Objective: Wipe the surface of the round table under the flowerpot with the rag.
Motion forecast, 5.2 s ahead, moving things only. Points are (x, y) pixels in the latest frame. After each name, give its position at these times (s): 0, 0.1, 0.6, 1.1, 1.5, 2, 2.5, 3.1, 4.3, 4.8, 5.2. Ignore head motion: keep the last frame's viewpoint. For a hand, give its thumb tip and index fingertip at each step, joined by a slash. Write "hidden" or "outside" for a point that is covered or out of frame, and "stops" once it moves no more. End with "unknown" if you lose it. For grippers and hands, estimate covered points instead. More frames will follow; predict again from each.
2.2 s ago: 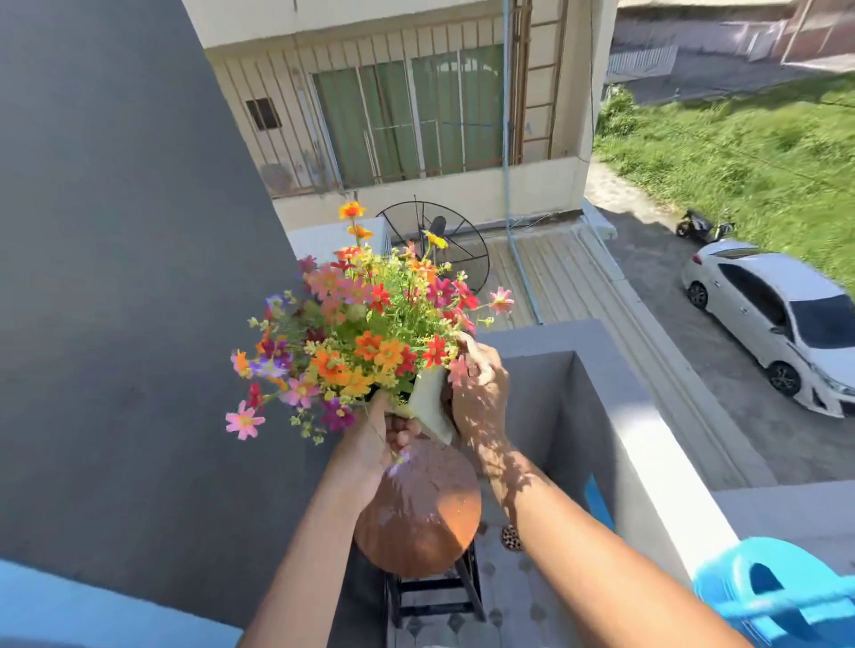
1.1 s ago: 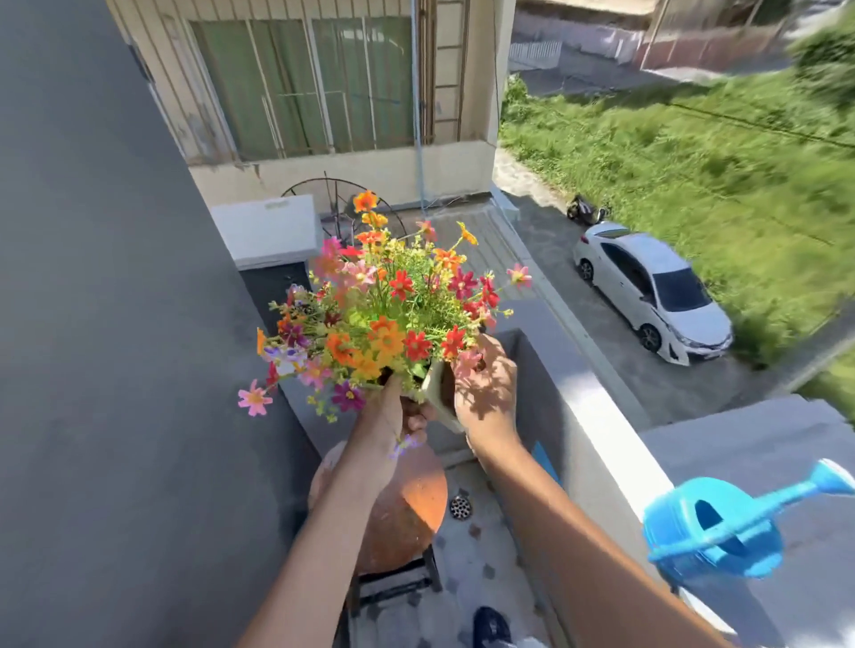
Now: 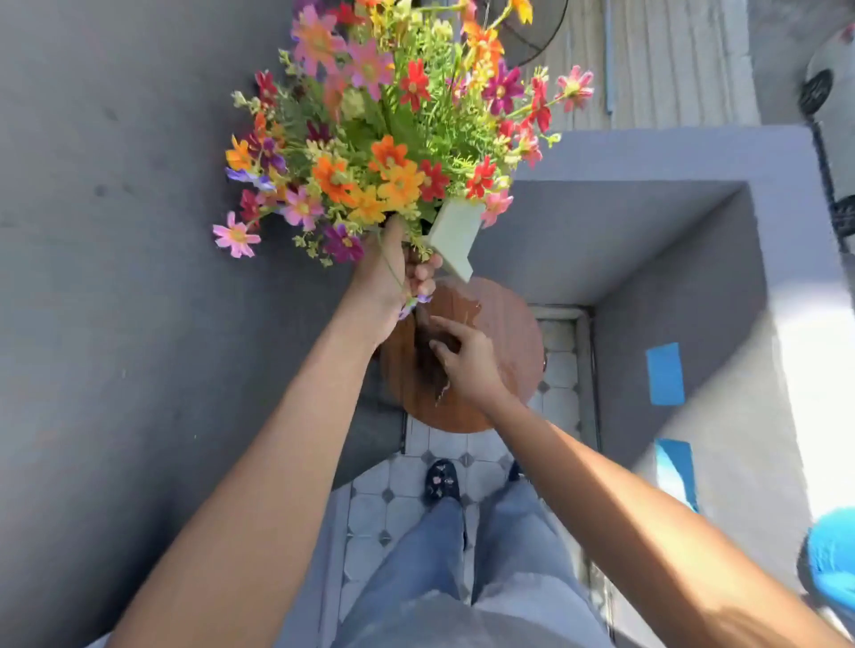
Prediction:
white flowerpot with colorful flowers: (394, 154) (389, 151) (387, 170) (385, 162) (391, 150) (385, 155) (392, 171) (403, 212) (399, 209) (405, 179) (399, 182)
brown rag: (430, 350) (420, 365) (408, 378) (489, 308) (386, 370) (452, 284) (456, 315) (410, 395) (545, 339) (463, 404) (503, 289)
left hand: (399, 229)/(436, 243) (397, 220)/(432, 229) (398, 228)/(430, 239) (395, 219)/(427, 230) (396, 201)/(428, 216) (398, 203)/(429, 213) (400, 220)/(431, 229) (403, 253)/(435, 265) (400, 251)/(433, 265) (407, 229)/(439, 234) (404, 233)/(435, 237)
right hand: (439, 348)/(431, 324) (435, 370)/(417, 352) (405, 410)/(400, 389) (498, 331)/(485, 317) (400, 385)/(382, 370) (453, 298)/(445, 283) (467, 336)/(456, 317) (420, 418)/(406, 395) (531, 367)/(531, 357) (480, 423)/(461, 407) (505, 313)/(499, 293)

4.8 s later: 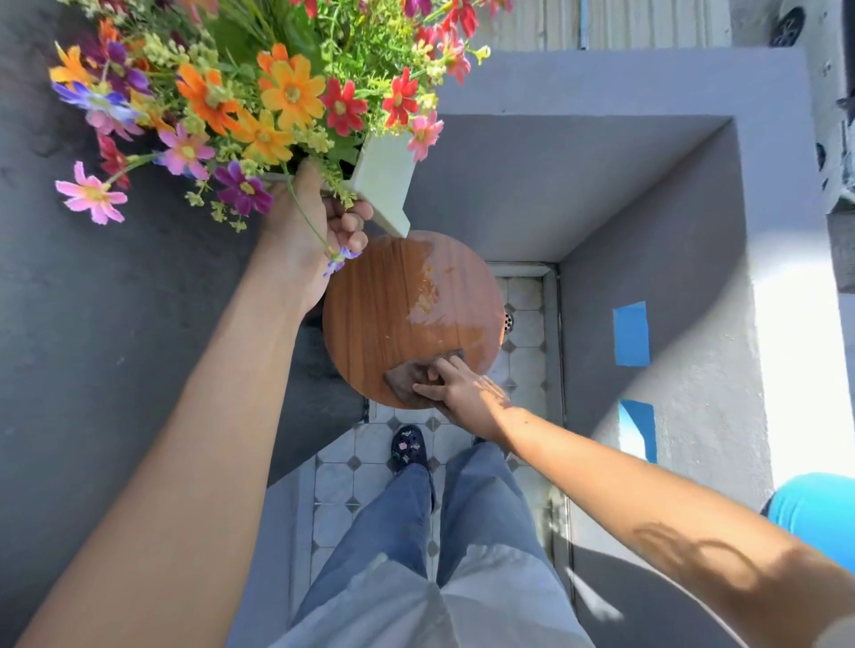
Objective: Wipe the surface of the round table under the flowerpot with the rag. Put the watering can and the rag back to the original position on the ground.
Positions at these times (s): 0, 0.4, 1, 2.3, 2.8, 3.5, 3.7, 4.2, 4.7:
white flowerpot with colorful flowers: (287, 94) (274, 108) (261, 84) (297, 128) (335, 220) (392, 281) (401, 278) (372, 259) (372, 259)
brown rag: (417, 379) (459, 248) (414, 270) (349, 349) (421, 373) (508, 397) (511, 422) (840, 572) outside
left hand: (321, 174)/(362, 180) (319, 180)/(359, 185) (314, 146)/(357, 152) (315, 191)/(355, 198) (352, 300)/(384, 308) (439, 398)/(446, 388) (450, 383)/(453, 395) (693, 485)/(677, 464) outside
right hand: (436, 399)/(415, 383) (462, 276)/(455, 253) (430, 294)/(413, 277) (365, 363)/(347, 345) (431, 405)/(418, 376) (516, 409)/(514, 411) (526, 429)/(516, 428) (843, 601)/outside outside

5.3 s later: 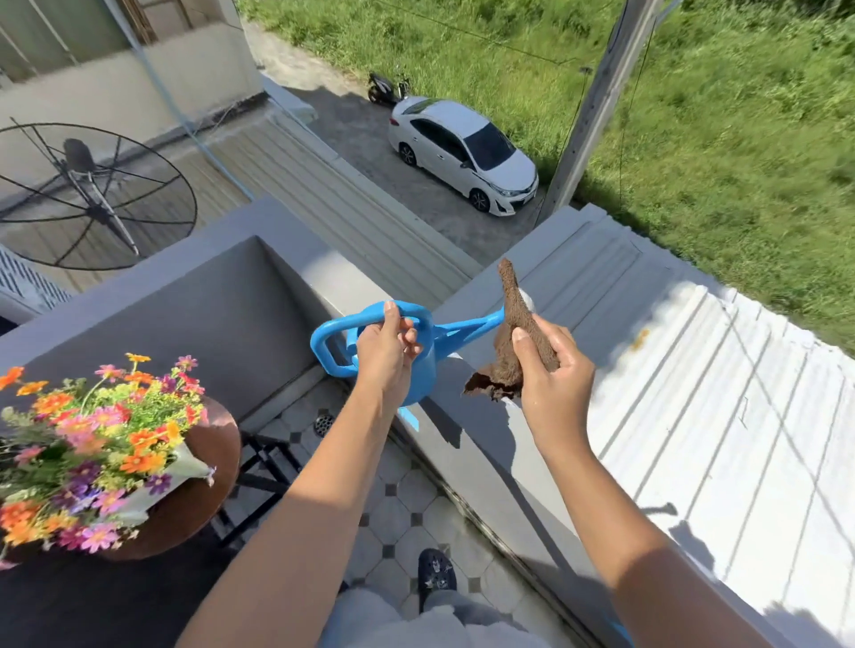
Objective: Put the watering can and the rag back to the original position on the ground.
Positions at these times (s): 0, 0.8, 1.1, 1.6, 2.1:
brown rag: (513, 339) (369, 450) (377, 455) (369, 450) (340, 453)
blue plastic watering can: (397, 354) (325, 446) (346, 449) (350, 452) (340, 438)
left hand: (393, 302)/(406, 313) (326, 435)/(326, 448) (344, 443)/(349, 453) (345, 444)/(347, 455) (328, 451)/(329, 452)
right hand: (520, 332)/(520, 314) (373, 446)/(374, 437) (385, 454)/(382, 452) (376, 450)/(369, 444) (353, 442)/(351, 442)

